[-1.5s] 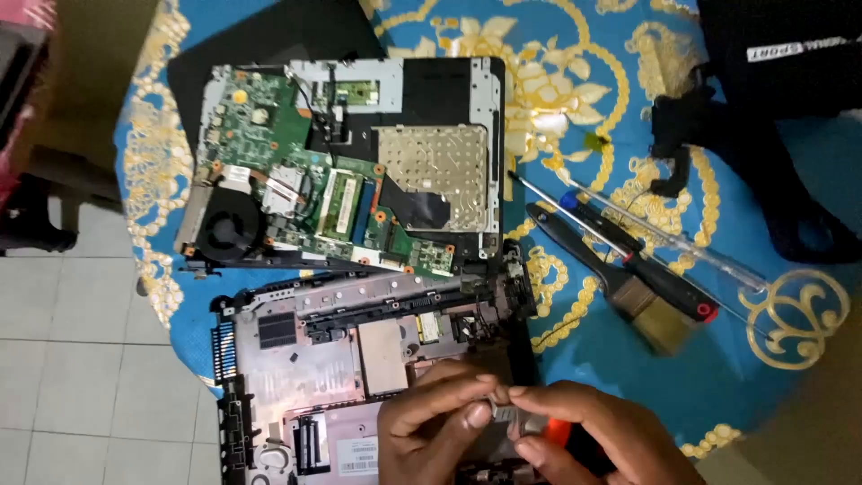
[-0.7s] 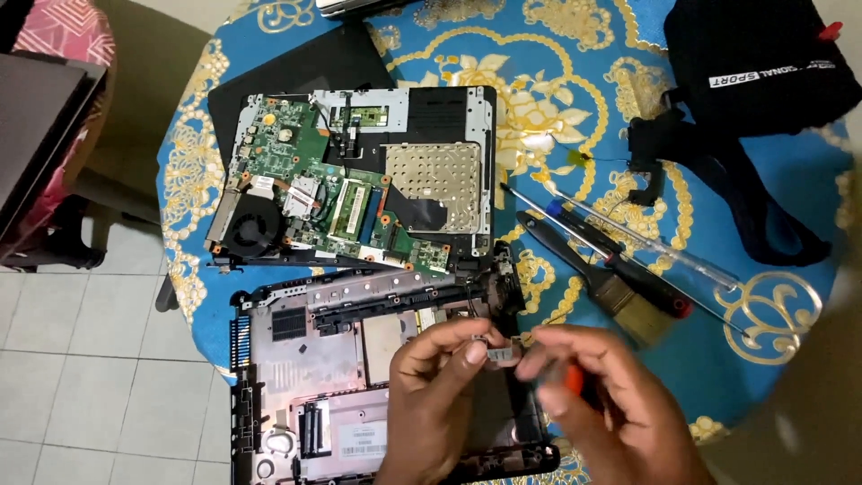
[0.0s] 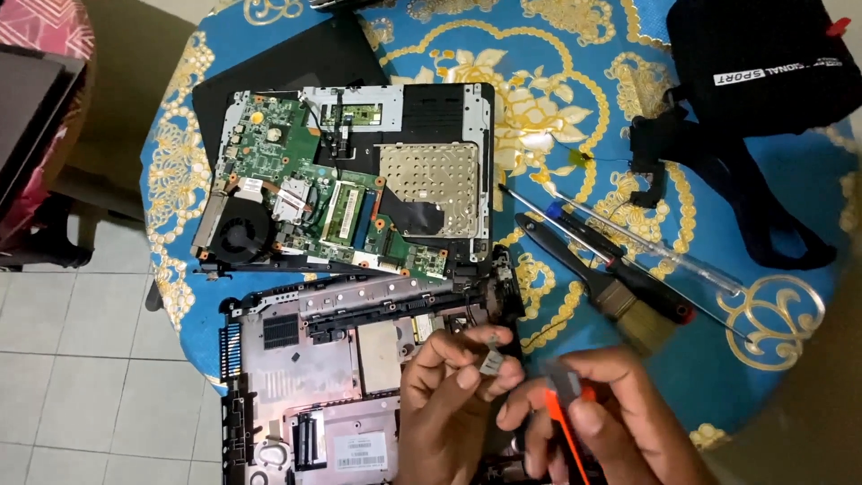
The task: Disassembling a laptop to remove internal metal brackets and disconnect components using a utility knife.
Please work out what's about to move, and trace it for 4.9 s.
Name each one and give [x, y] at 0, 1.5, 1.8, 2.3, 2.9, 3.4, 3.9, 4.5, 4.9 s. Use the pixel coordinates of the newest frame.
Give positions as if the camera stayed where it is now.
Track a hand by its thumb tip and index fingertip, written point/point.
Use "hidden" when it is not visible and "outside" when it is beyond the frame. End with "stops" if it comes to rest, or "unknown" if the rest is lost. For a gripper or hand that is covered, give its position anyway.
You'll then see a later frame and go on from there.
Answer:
orange and black utility knife: [572, 434] [611, 368] [614, 364] [627, 249] [555, 226] [545, 221] [545, 212] [533, 182] [534, 196]
small metal bracket: [492, 361] [568, 360] hidden hidden hidden hidden hidden hidden [580, 364]
laptop top case with green motherboard: [350, 182] [350, 182] [350, 182] [375, 180] [378, 187] [379, 181] [372, 179] [366, 163] [358, 166]
left hand: [473, 365]/[467, 368] [396, 401]/[397, 331] [303, 303]/[282, 247] [210, 204]/[194, 189] [209, 211]/[220, 205] [203, 208]/[220, 201] [206, 224]/[222, 212] [221, 226]/[233, 217] [222, 232]/[221, 217]
right hand: [578, 407]/[545, 379] [572, 364]/[572, 370] [570, 362]/[573, 327] [558, 216]/[552, 189] [496, 193]/[503, 183] [493, 202]/[521, 147] [501, 187]/[532, 135] [496, 154]/[495, 118] [496, 166]/[497, 132]

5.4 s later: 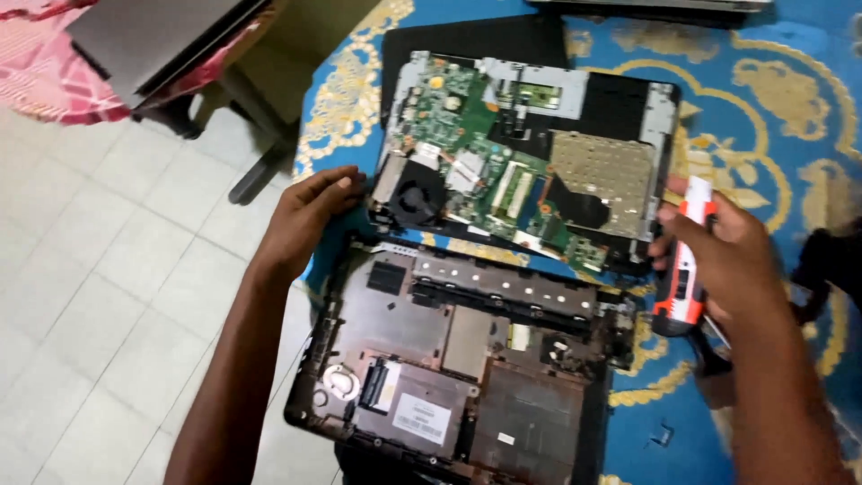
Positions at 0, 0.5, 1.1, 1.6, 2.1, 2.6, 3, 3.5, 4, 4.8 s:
orange and black utility knife: [684, 263] [706, 260] [762, 308] [832, 319] [751, 336] [706, 352] [693, 345] [686, 346] [685, 343] [749, 326]
left hand: [348, 183]/[359, 170] [300, 320]/[319, 315] [314, 346]/[321, 334] [524, 347]/[541, 307] [604, 324]/[619, 284] [611, 334]/[621, 309] [610, 326]/[622, 310] [606, 327]/[619, 311] [603, 323]/[618, 312] [620, 337]/[620, 310]
right hand: [660, 214]/[666, 182] [689, 209]/[686, 193] [815, 210]/[758, 200] outside [747, 296]/[727, 252] [674, 342]/[664, 320] [662, 330]/[652, 311] [658, 334]/[647, 314] [658, 332]/[645, 315] [724, 309]/[719, 289]

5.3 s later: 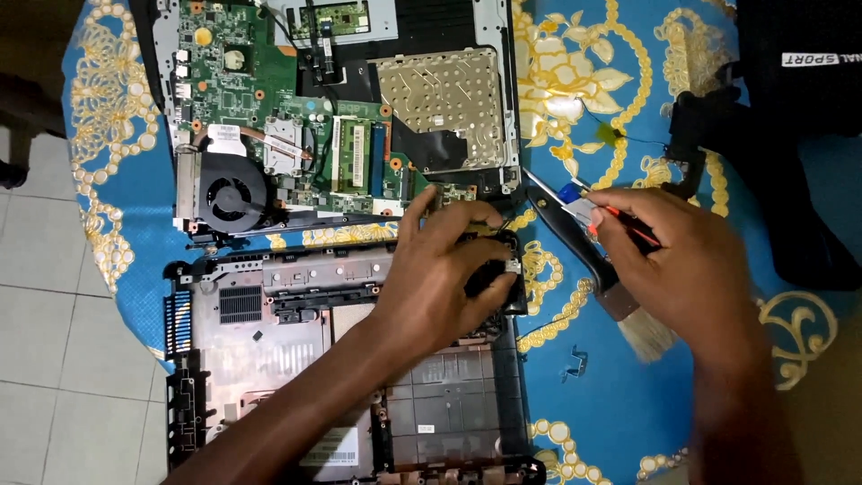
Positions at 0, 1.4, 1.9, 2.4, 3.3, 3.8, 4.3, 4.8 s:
orange and black utility knife: [630, 229] [640, 232] [638, 265] [636, 298] [571, 271] [567, 265] [567, 271] [563, 281]
small wired power jack connector: [513, 267] [505, 299] [502, 292] [502, 289] [510, 285] [518, 274] [514, 284] [511, 292]
left hand: [511, 278]/[507, 258] [496, 312]/[521, 288] [500, 300]/[510, 282] [491, 304]/[507, 273] [482, 289]/[489, 272] [429, 266]/[418, 165] [511, 311]/[523, 274] [504, 313]/[516, 283]
right hand: [602, 222]/[592, 195] [606, 226]/[601, 198] [604, 264]/[610, 205] [604, 283]/[588, 274] [519, 282]/[517, 275] [525, 277]/[517, 263] [516, 285]/[520, 281] [515, 278]/[518, 296]

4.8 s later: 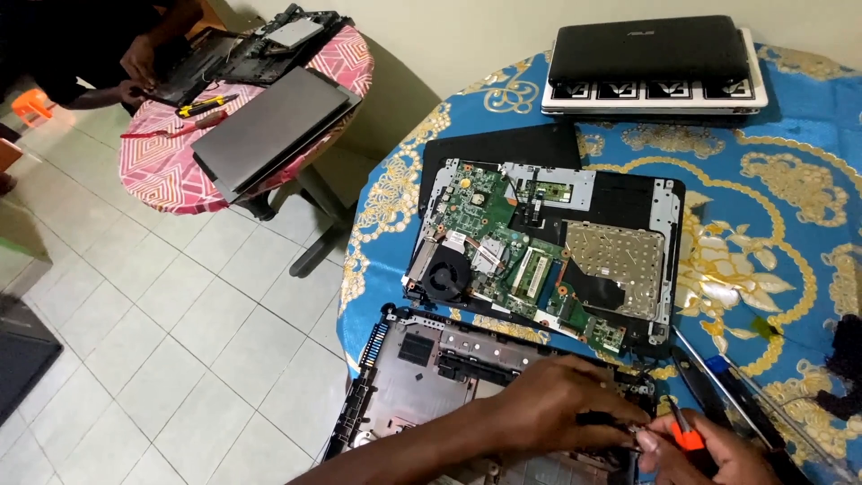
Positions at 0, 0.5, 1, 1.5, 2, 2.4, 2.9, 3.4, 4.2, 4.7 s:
orange and black utility knife: [694, 447] [697, 448] [692, 454] [694, 479] outside outside outside [688, 484] outside outside
small wired power jack connector: [637, 431] [635, 433] [627, 437] [630, 444] [624, 447] [617, 443] [619, 445] [621, 450] [626, 439] [620, 440]
left hand: [632, 438]/[649, 416] [625, 442]/[635, 424] [635, 450]/[639, 432] [633, 459]/[639, 435] [618, 446]/[628, 430] [609, 434]/[629, 422] [612, 438]/[625, 428] [615, 453]/[623, 430] [611, 445]/[617, 429] [609, 453]/[614, 431]
right hand: [642, 425]/[641, 445] [642, 423]/[640, 449] [637, 432]/[637, 458] [638, 440]/[634, 466] [640, 446]/[624, 445] [628, 446]/[621, 460] [632, 448]/[620, 454] [630, 453]/[629, 462] outside/[631, 443] outside/[619, 454]

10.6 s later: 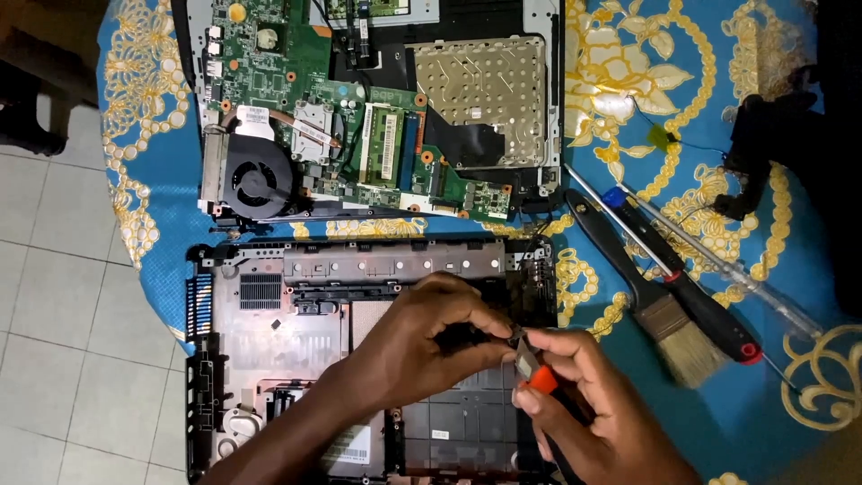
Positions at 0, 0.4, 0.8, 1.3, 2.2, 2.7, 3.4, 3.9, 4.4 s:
orange and black utility knife: [556, 407] [555, 405] [553, 406] [559, 409] [568, 341] [571, 338] [545, 333] stops
small wired power jack connector: [516, 338] [516, 336] [515, 336] [518, 340] [507, 321] [507, 322] stops
left hand: [510, 359]/[509, 334] [507, 359]/[508, 329] [509, 359]/[510, 329] [517, 368]/[517, 330] [502, 336]/[499, 307] [500, 338]/[503, 301] [500, 341]/[503, 302] [499, 345]/[500, 307] [504, 353]/[501, 306]
right hand: [532, 384]/[528, 332] [538, 379]/[530, 329] [532, 381]/[529, 327] [543, 379]/[533, 327] [574, 354]/[546, 322] [543, 338]/[537, 312] [538, 345]/[526, 316] stops

